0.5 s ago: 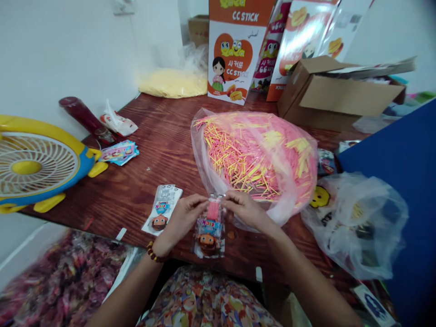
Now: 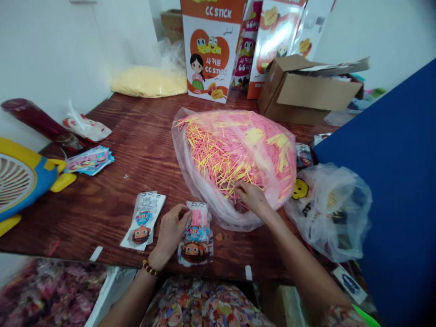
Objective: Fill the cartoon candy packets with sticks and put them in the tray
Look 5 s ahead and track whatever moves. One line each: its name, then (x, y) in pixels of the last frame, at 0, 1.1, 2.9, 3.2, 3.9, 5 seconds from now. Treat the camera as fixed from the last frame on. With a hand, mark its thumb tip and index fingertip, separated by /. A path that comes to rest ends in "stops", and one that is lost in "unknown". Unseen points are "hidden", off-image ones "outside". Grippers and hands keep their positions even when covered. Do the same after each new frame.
cartoon candy packet: (144, 219) (144, 219) (143, 218) (146, 216) (154, 210) (198, 212)
bunch of pink and yellow candy sticks: hidden hidden hidden hidden (243, 179) (220, 181)
left hand: (190, 211)/(190, 214) (178, 211)/(178, 209) (140, 201)/(136, 202) unknown
right hand: (237, 190)/(235, 193) (233, 192)/(228, 188) (231, 180)/(232, 182) (235, 179)/(233, 180) (238, 176)/(236, 177) (216, 185)/(216, 188)

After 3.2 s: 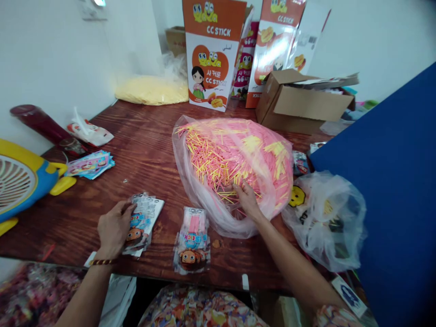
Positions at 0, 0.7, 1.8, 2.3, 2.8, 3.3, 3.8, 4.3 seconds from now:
cartoon candy packet: (143, 220) (152, 214) (195, 217) (204, 214) (208, 212) (214, 202) (212, 200) hidden
bunch of pink and yellow candy sticks: hidden (241, 185) (217, 186) (241, 178) (231, 182) (222, 186) (218, 191) hidden
right hand: (233, 185)/(231, 186) (235, 181)/(233, 183) (213, 190)/(213, 193) (241, 171)/(235, 172) unknown

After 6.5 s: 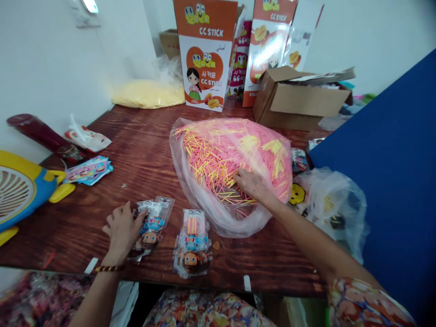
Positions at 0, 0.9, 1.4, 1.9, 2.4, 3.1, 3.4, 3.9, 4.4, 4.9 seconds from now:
cartoon candy packet: (142, 227) (135, 227) (135, 226) (125, 222) (200, 216) (201, 217) (205, 214) (208, 211) (209, 204) (210, 192)
bunch of yellow candy sticks: hidden (236, 177) (234, 183) (233, 184) (234, 181) (218, 188) (241, 173) (228, 180) (215, 193) (210, 189)
left hand: (144, 208)/(131, 203) (134, 206)/(133, 206) (137, 203)/(139, 203) (126, 199)/(127, 195) (212, 196)/(208, 202) (215, 201)/(206, 209) (213, 198)/(205, 209) (215, 196)/(213, 205) (214, 191)/(215, 193) (206, 189)/(212, 187)
right hand: (239, 181)/(236, 181) (232, 182)/(231, 182) (230, 186)/(229, 189) (230, 186)/(229, 188) (228, 182)/(227, 183) (218, 192)/(219, 197) (235, 171)/(233, 172) (225, 177)/(220, 175) (219, 182)/(214, 164) (221, 190)/(221, 194)

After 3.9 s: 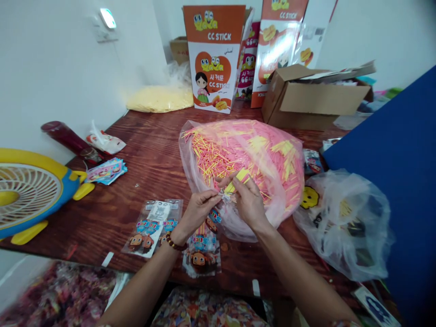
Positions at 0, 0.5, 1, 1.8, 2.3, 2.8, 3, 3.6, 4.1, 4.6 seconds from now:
cartoon candy packet: (216, 212) (217, 205) (217, 193) (198, 242) stops
bunch of yellow candy sticks: (236, 182) (223, 194) (219, 190) (198, 227) stops
left hand: (223, 197)/(221, 206) (223, 192)/(223, 195) (215, 190)/(220, 188) (193, 223)/(195, 222) (191, 220)/(190, 215) (154, 210)/(143, 206) (152, 209)/(141, 206) (143, 207)/(142, 209) (142, 203)/(138, 202) (152, 205)/(145, 204)
right hand: (234, 178)/(228, 177) (227, 183)/(222, 166) (229, 191)/(229, 195) (213, 212)/(212, 214) (244, 183)/(242, 182) (244, 182)/(240, 181) (242, 181)/(240, 184) (240, 184)/(241, 186) (239, 186)/(239, 186) (237, 188)/(236, 190)

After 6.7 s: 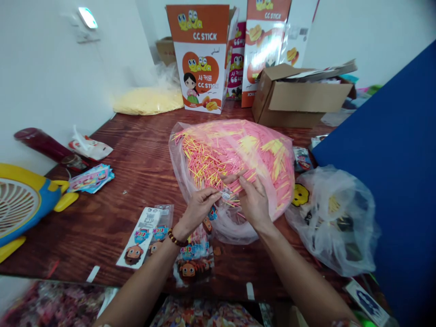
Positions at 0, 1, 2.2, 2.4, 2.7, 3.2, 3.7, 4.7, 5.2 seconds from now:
cartoon candy packet: (214, 212) (221, 192) (204, 206) (201, 208) (196, 215) (186, 221) (171, 224) (153, 237) (191, 251)
bunch of mostly pink candy sticks: (238, 183) (224, 187) (203, 191) (201, 195) (199, 200) (191, 206) (178, 212) (159, 224) (190, 236)
left hand: (222, 194)/(220, 203) (221, 184)/(224, 185) (213, 196)/(209, 203) (210, 203)/(209, 200) (207, 210)/(206, 207) (198, 213)/(199, 213) (183, 219)/(180, 227) (162, 235)/(168, 226) (193, 242)/(189, 236)
right hand: (238, 177)/(227, 178) (234, 186)/(234, 188) (211, 188)/(216, 190) (208, 189)/(213, 192) (205, 188)/(206, 192) (193, 194)/(200, 202) (178, 205)/(180, 207) (169, 189)/(173, 192) (213, 240)/(220, 250)

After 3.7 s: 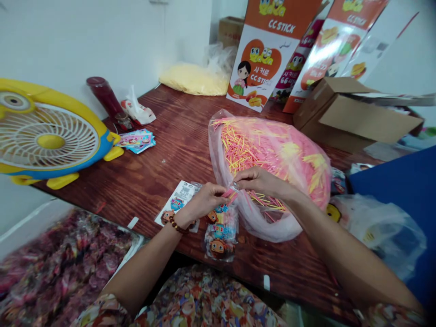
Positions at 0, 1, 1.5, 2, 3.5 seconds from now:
cartoon candy packet: (221, 202) (202, 208) (224, 231) (222, 232) hidden
bunch of mostly pink candy sticks: (230, 193) (208, 199) (226, 218) (224, 218) hidden
stack of filled candy packets: hidden hidden hidden (222, 234) (77, 282)
left hand: (233, 200)/(226, 207) (213, 208)/(214, 203) (228, 224)/(224, 217) (227, 225)/(220, 212) (13, 308)/(64, 267)
right hand: (235, 187)/(234, 189) (230, 170)/(230, 174) (248, 228)/(250, 238) (232, 232)/(232, 220) (114, 261)/(95, 253)

